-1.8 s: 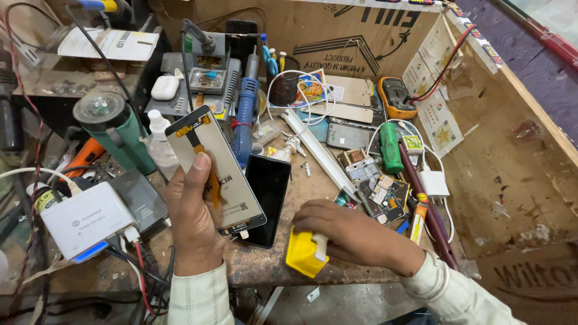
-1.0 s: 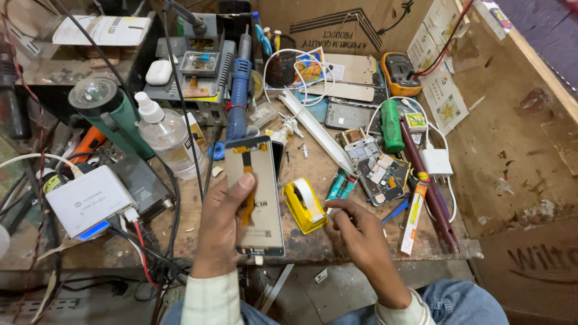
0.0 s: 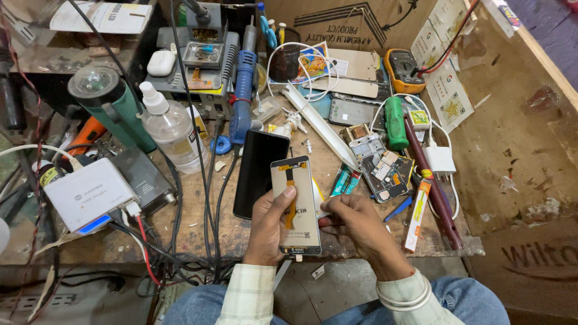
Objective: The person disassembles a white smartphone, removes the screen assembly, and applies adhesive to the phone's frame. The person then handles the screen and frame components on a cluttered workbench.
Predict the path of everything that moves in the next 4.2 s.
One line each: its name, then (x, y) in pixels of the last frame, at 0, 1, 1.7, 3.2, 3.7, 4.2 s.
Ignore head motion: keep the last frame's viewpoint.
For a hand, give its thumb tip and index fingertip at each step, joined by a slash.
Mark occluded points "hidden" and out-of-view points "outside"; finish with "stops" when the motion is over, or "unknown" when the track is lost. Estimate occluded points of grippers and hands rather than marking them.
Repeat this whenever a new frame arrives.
phone screen assembly with orange flex cable: (295, 206) (296, 205) (304, 213) (374, 250) (356, 271) (358, 280)
small piece of translucent tape: hidden (327, 223) (352, 217) (448, 188) (392, 197) (381, 194)
left hand: (288, 190)/(303, 189) (290, 190)/(304, 189) (303, 199)/(314, 198) (380, 246)/(376, 239) (344, 253)/(349, 235) (337, 259)/(342, 240)
right hand: (330, 203)/(323, 208) (330, 221)/(326, 228) (364, 220)/(360, 217) (399, 233)/(445, 195) (362, 256)/(398, 203) (354, 263)/(385, 203)

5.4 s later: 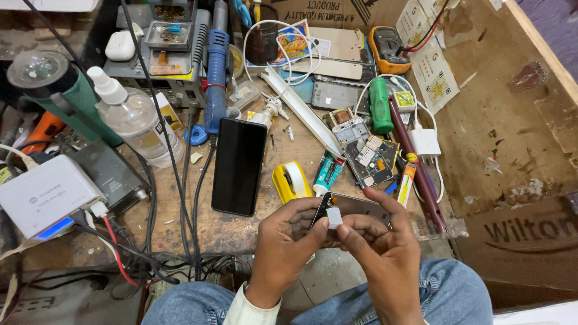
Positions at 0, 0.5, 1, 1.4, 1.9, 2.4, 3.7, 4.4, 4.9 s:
phone screen assembly with orange flex cable: (354, 215) (356, 217) (361, 217) (360, 217) (359, 219) (349, 250) (335, 252) (328, 257) (325, 257)
small piece of translucent tape: (334, 218) (340, 210) (346, 210) (347, 211) (348, 207) (350, 218) (357, 225) (352, 229) (347, 227)
left hand: (326, 222)/(326, 203) (332, 223)/(332, 203) (339, 225)/(341, 208) (340, 227)/(341, 208) (341, 228)/(341, 207) (334, 240)/(340, 214) (338, 239)/(338, 219) (336, 243)/(335, 225) (330, 242)/(329, 222)
right hand: (345, 234)/(368, 194) (353, 223)/(371, 196) (354, 219)/(374, 195) (354, 219)/(376, 194) (350, 216)/(373, 190) (353, 227)/(352, 205) (355, 231)/(358, 218) (350, 234)/(352, 222) (354, 233)/(349, 222)

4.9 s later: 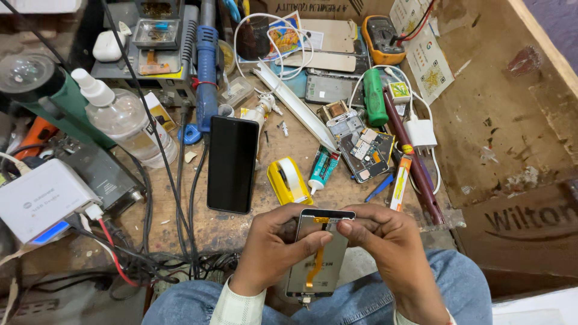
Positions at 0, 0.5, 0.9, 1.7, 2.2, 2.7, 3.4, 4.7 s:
phone screen assembly with orange flex cable: (319, 255) (281, 260) (278, 252) (277, 265) (275, 269) (275, 267) (289, 232) (334, 223)
yellow tape dispenser: (289, 183) (289, 183) (289, 186) (282, 187) (282, 190) (282, 189) (274, 182) (274, 182)
small piece of translucent tape: (340, 223) (308, 237) (300, 235) (300, 243) hidden hidden (273, 195) (304, 219)
small piece of translucent tape: hidden hidden hidden (298, 196) (302, 207) (299, 211) (324, 208) (309, 248)
left hand: (322, 240)/(322, 219) (295, 245)/(294, 227) (291, 244)/(287, 219) (292, 251)/(287, 232) (290, 253)/(289, 232) (291, 253)/(291, 228) (272, 216)/(263, 186) (287, 249)/(315, 205)
right hand: (348, 229)/(342, 218) (364, 191)/(358, 186) (317, 191)/(307, 191) (305, 186)/(301, 192) (310, 206)/(307, 208) (307, 209)/(305, 211) (325, 256)/(330, 206) (372, 243)/(323, 243)

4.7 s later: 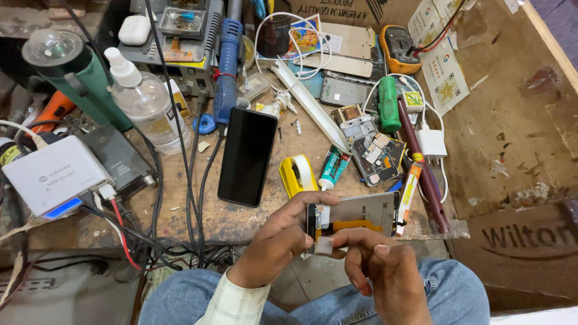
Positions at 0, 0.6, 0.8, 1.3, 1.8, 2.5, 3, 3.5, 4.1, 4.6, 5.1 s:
phone screen assembly with orange flex cable: (353, 221) (356, 222) (357, 223) (353, 220) (353, 218) (344, 205) (332, 219) (325, 226) (372, 187) (380, 158) (377, 159)
small piece of translucent tape: (323, 215) (327, 218) (328, 218) (319, 210) (317, 207) (304, 195) (315, 187) (330, 198) hidden hidden hidden
small piece of translucent tape: (323, 245) (327, 244) (326, 245) (320, 234) (318, 230) hidden hidden hidden hidden hidden hidden
left hand: (304, 243)/(335, 202) (326, 248)/(341, 205) (328, 244)/(342, 204) (320, 235)/(333, 196) (323, 228)/(328, 194) (315, 205)/(314, 182) (318, 206)/(309, 171) (308, 208)/(324, 204) (300, 193)/(293, 192) (300, 191)/(305, 199) (304, 194)/(307, 196)
right hand: (388, 245)/(336, 242) (384, 246)/(337, 241) (384, 248)/(336, 241) (403, 264)/(373, 226) (427, 270)/(412, 239) (424, 228)/(431, 206) (367, 239)/(363, 226) (343, 251)/(336, 242) (379, 205)/(379, 195) (386, 170)/(388, 164) (382, 176)/(401, 164)

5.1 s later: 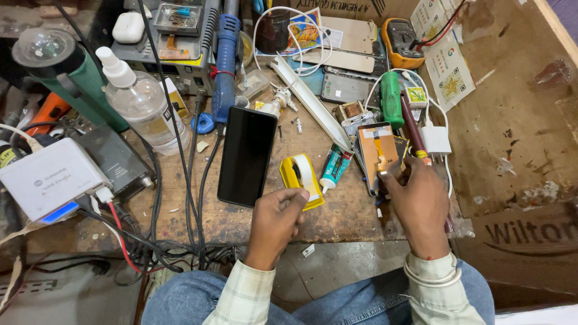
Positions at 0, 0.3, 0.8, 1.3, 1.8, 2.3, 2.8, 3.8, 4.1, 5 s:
strip of translucent tape: hidden hidden hidden hidden (320, 205) (316, 209) (318, 210) (370, 185) (390, 176) (428, 134)
left hand: (305, 194)/(308, 196) (299, 205)/(295, 191) (306, 207)/(299, 194) (305, 207)/(301, 192) (304, 206)/(298, 192) (305, 208)/(299, 192) (308, 195)/(300, 196) (316, 202)/(301, 195) (313, 195)/(296, 192) (325, 193)/(312, 182)
right hand: (386, 175)/(405, 163) (386, 178)/(402, 161) (331, 190)/(321, 189) (319, 187)/(316, 195) (329, 200)/(323, 208) (325, 208)/(320, 214) (327, 208)/(321, 214) (316, 215)/(313, 221) (384, 191)/(393, 180) (362, 180)/(431, 142)

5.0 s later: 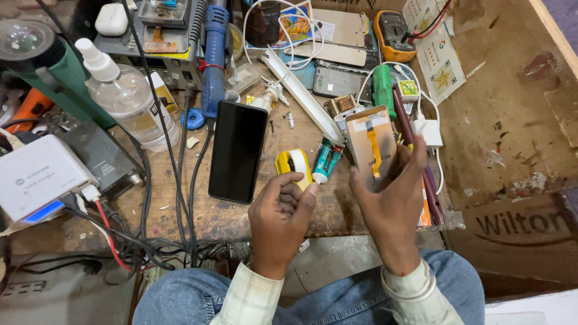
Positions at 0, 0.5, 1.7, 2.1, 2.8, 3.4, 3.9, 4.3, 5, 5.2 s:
phone screen assembly with orange flex cable: (373, 149) (331, 223) (317, 255) (315, 248) (327, 248) (329, 250) (355, 269) (373, 288) outside outside
strip of translucent tape: (419, 127) (417, 221) (427, 217) hidden hidden hidden (398, 251) (408, 248) outside outside
left hand: (316, 187)/(304, 177) (329, 222)/(336, 212) (312, 243)/(328, 248) (307, 239)/(324, 229) (321, 244)/(334, 240) (321, 242)/(338, 236) (352, 276)/(360, 267) (368, 296)/(381, 279) outside outside
right hand: (354, 174)/(422, 135) (355, 272)/(428, 229) (396, 253)/(425, 229) (360, 258)/(367, 229) (376, 248)/(358, 236) (376, 246)/(373, 228) (399, 250)/(402, 239) (429, 258)/(429, 248) outside outside

